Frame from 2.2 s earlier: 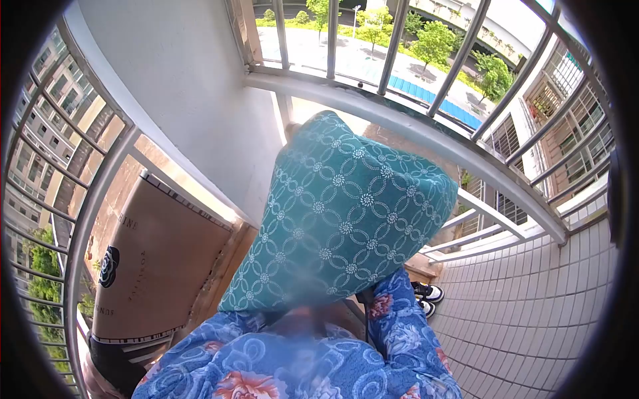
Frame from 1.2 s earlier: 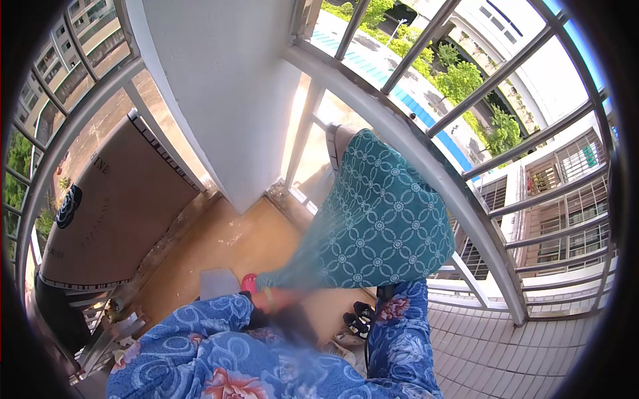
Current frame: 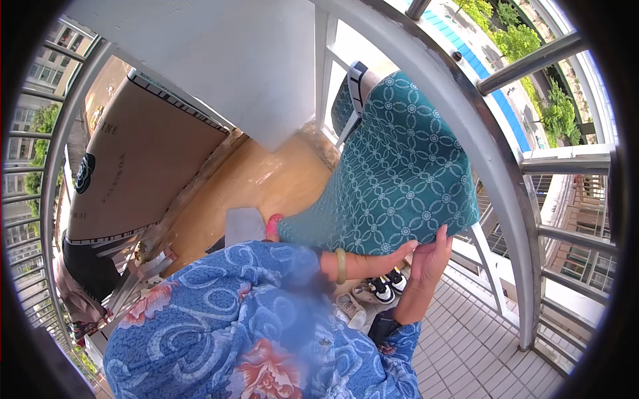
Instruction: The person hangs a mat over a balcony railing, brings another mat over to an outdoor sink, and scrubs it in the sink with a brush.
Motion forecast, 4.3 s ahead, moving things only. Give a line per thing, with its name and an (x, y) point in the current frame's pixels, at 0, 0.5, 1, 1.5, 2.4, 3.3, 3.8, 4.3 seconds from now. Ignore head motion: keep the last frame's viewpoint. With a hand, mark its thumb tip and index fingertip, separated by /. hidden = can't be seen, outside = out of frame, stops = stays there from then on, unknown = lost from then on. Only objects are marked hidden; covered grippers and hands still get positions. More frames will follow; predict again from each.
teal mat with white circle pattern: (394, 175) (405, 173) (409, 180) (391, 177) (377, 130) (370, 126) (362, 117) (379, 153)
left hand: (407, 266)/(417, 249) (375, 246)/(382, 237) (360, 123)/(359, 99) (386, 86)/(382, 83) (364, 62)/(357, 60) (354, 68)/(340, 46) (362, 76)/(345, 44) (430, 151)/(437, 136)
right hand: (450, 232)/(447, 214) (472, 231)/(465, 217) (481, 229)/(470, 216) (488, 224)/(484, 215) (482, 193)/(479, 186) (405, 246)/(406, 242) (351, 310)/(349, 307) (317, 309)/(313, 306)

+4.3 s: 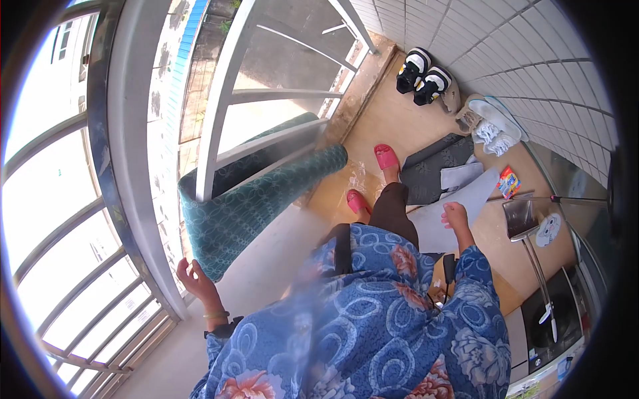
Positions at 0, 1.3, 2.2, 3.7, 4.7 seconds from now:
left hand: (195, 262)/(187, 259) (284, 240)/(286, 227) (300, 245)/(304, 233) (392, 297)/(392, 289) (386, 258)/(383, 251)
right hand: (444, 205)/(443, 206) (436, 233)/(437, 226) (408, 305)/(409, 299) (454, 332)/(458, 327) (445, 289)/(446, 283)

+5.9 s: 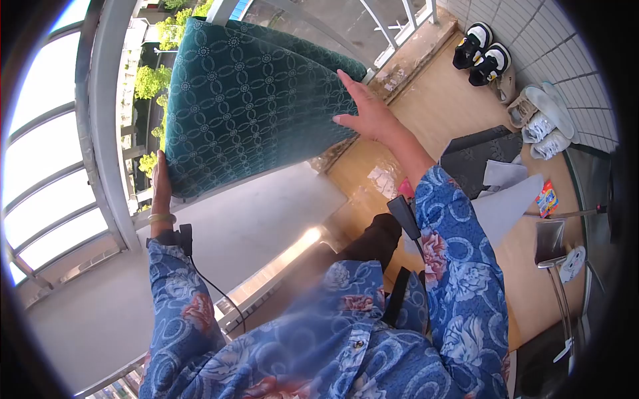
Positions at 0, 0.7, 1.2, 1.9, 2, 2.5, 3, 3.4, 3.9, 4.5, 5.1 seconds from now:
teal mat with white circle pattern: (250, 108) (253, 110) (251, 107) (257, 97) (256, 93) (283, 100) stops
fluffy light grey mat with dark floral backing: (504, 204) (504, 204) (504, 204) (504, 204) (504, 204) (504, 204) (504, 204) (504, 204) (465, 221) (476, 223) (487, 230)
left hand: (158, 151)/(172, 161) (158, 162)/(166, 164) (162, 169)/(166, 167) (157, 162)/(157, 164) (159, 164)/(152, 167) (379, 216)/(376, 204) (419, 262)/(425, 249) stops
right hand: (337, 116)/(341, 73) (284, 64)/(293, 57) (280, 47)/(286, 37) (422, 218)/(431, 205) (441, 242)/(450, 232) (464, 271)/(467, 269) (490, 247)/(497, 248) (496, 238)/(505, 241) (496, 234)/(506, 237) (492, 239)/(495, 237) (476, 256)/(481, 255)

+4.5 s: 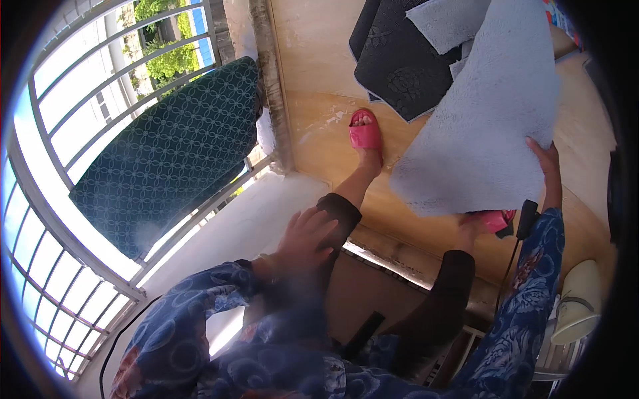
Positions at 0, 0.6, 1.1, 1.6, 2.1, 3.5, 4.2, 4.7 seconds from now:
fluffy light grey mat with dark floral backing: (489, 125) (496, 130) (550, 257) hidden hidden hidden hidden hidden
left hand: (328, 251)/(335, 221) (318, 255)/(323, 229) (310, 253)/(314, 227) (319, 260)/(318, 235) (277, 287)/(274, 271) unknown
right hand: (528, 139)/(538, 131) (497, 193)/(513, 186) (525, 312)/(548, 301) outside unknown

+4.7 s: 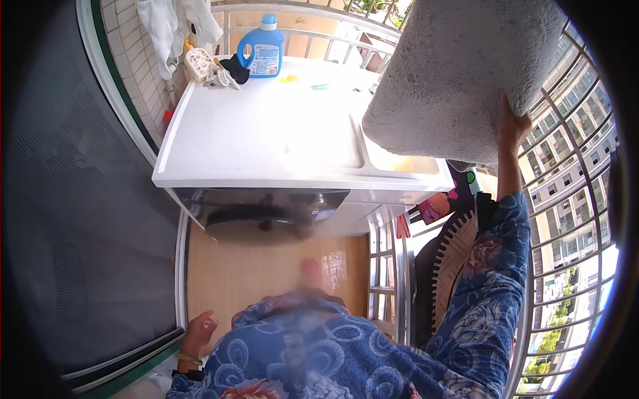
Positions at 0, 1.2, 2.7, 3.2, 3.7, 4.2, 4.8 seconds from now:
fluffy light grey mat with dark floral backing: (459, 85) (387, 106) (378, 137) (393, 118) (381, 106) (368, 132) (360, 131)
left hand: (216, 323)/(211, 313) (320, 92)/(319, 56) (405, 169)/(407, 163) (390, 176)/(394, 163) (329, 176)/(327, 151) (338, 144)/(326, 143) (330, 156)/(325, 152)
right hand: (502, 92)/(509, 98) (433, 139)/(441, 133) (390, 133)/(381, 117) (430, 99)/(428, 90) (452, 135)/(452, 128) (435, 161)/(430, 156) (403, 133)/(397, 120)

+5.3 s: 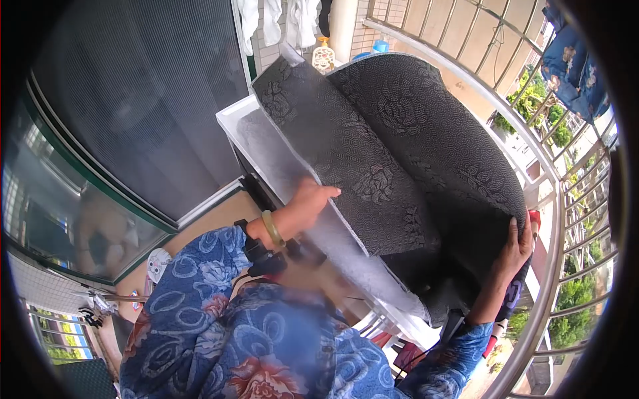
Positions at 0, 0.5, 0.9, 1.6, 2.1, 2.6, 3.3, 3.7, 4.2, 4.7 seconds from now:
fluffy light grey mat with dark floral backing: (384, 180) (399, 185) (418, 187) (359, 198) (334, 194) (313, 178) (338, 180) (314, 183) (281, 191) (278, 172)
left hand: (337, 189)/(336, 184) (303, 66)/(305, 58) (206, 60)/(206, 52) (150, 52)/(151, 50) (148, 55)/(152, 54) (145, 82)/(151, 79) (146, 65)/(152, 62) (158, 79)/(164, 74) (159, 76)/(164, 73) (201, 89)/(218, 78)
right hand: (515, 220)/(524, 208) (539, 226)/(547, 219) (529, 231)/(537, 223) (485, 226)/(491, 218) (425, 276)/(423, 258) (427, 250)/(431, 230) (516, 251)/(528, 255) (436, 303)/(446, 305) (417, 288)/(431, 266) (397, 248)/(410, 241)

